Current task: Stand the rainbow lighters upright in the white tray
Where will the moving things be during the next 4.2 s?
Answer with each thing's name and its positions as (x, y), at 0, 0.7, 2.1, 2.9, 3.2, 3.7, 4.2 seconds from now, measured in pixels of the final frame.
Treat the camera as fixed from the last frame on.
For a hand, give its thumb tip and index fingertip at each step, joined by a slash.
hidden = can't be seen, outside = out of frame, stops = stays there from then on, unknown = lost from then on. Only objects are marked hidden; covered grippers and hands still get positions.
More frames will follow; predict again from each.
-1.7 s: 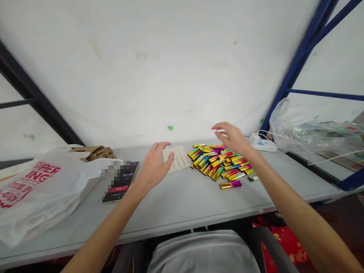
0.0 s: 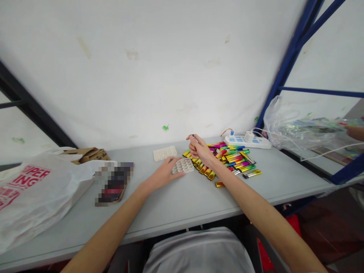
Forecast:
gold lighter: (194, 140) (191, 150) (175, 156) (172, 160) stops
red and gold lighter: (188, 152) (188, 152) (188, 152) (188, 152) (188, 152) (188, 151) (194, 145)
left hand: (184, 173)/(184, 159) (181, 174)/(176, 158) (179, 179)/(174, 164) stops
right hand: (189, 137)/(188, 141) (190, 146)/(193, 153) (174, 154)/(175, 153) (179, 153)/(178, 151) (192, 154)/(192, 152) (186, 157)/(190, 146) (188, 145)/(187, 143)

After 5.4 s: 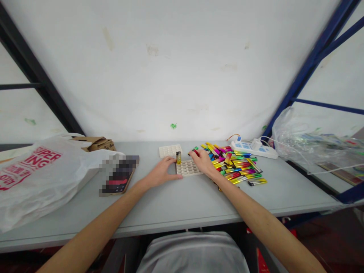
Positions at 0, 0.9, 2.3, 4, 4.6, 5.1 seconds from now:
red and gold lighter: (194, 152) (190, 153) (179, 160) stops
right hand: (190, 151)/(195, 160) (184, 154)/(190, 160) (195, 145)/(201, 144) (193, 142)/(194, 151) (191, 151)/(197, 157) (189, 149)/(190, 154)

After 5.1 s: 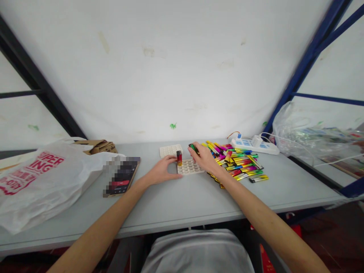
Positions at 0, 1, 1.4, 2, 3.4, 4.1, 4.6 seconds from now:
green and gold lighter: (194, 149) (179, 161) stops
blue and gold lighter: hidden (203, 151) (203, 151) (202, 151) (194, 145) (194, 150) (195, 152)
right hand: (188, 149)/(191, 153) (178, 164)/(181, 160) (200, 145)/(201, 148) (197, 154)/(201, 147) (192, 146)/(194, 135) (187, 147)/(193, 156) (189, 151)/(195, 157)

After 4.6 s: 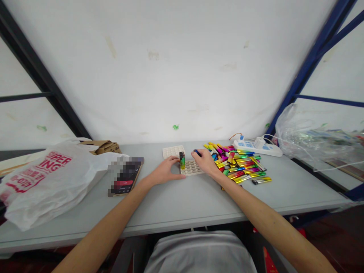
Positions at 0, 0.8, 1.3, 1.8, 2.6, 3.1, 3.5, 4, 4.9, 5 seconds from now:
blue and gold lighter: (198, 153) (187, 161) (184, 164) stops
magenta and gold lighter: hidden hidden hidden hidden (221, 139) (201, 150) (200, 154) (199, 155) (186, 167) (186, 167)
right hand: (192, 152)/(198, 158) (184, 162)/(191, 165) (182, 168)/(185, 164) (192, 152)/(197, 157) (220, 140)/(220, 137) (199, 143)/(196, 146) (191, 151)/(199, 161) (191, 153)/(198, 160) (184, 167)/(189, 169) (184, 167)/(189, 170)

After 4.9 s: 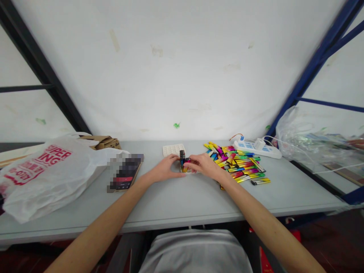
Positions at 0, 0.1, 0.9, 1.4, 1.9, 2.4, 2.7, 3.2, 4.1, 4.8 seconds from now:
gold lighter: (209, 146) (209, 146) (210, 146) (210, 145) (210, 142) (203, 148) (202, 148) (204, 151) (192, 155) (187, 158)
right hand: (184, 165)/(189, 168) (184, 166)/(189, 168) (203, 147)/(204, 150) (211, 149)/(213, 147) (209, 142)/(208, 139) (200, 142)/(200, 149) (201, 140)/(201, 152) (202, 145)/(206, 154) (191, 150)/(193, 150) (188, 161)/(187, 156)

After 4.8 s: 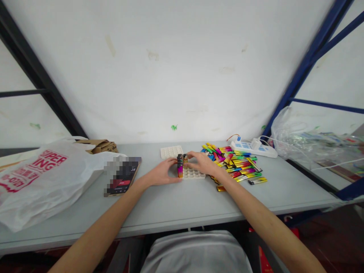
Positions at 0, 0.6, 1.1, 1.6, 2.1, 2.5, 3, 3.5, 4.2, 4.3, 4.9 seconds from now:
blue and gold lighter: (205, 152) (205, 152) (202, 153) (205, 146) (200, 150) (198, 150) (200, 153) (200, 153) (190, 158) (188, 160) (185, 162)
right hand: (186, 162)/(185, 158) (201, 153)/(206, 148) (196, 158)/(200, 150) (199, 146)/(199, 144) (195, 146)/(196, 146) (192, 147)/(195, 155) (194, 151)/(200, 158) (195, 150)/(199, 158) (187, 156)/(193, 162) (186, 160)/(191, 163) (184, 165)/(190, 168)

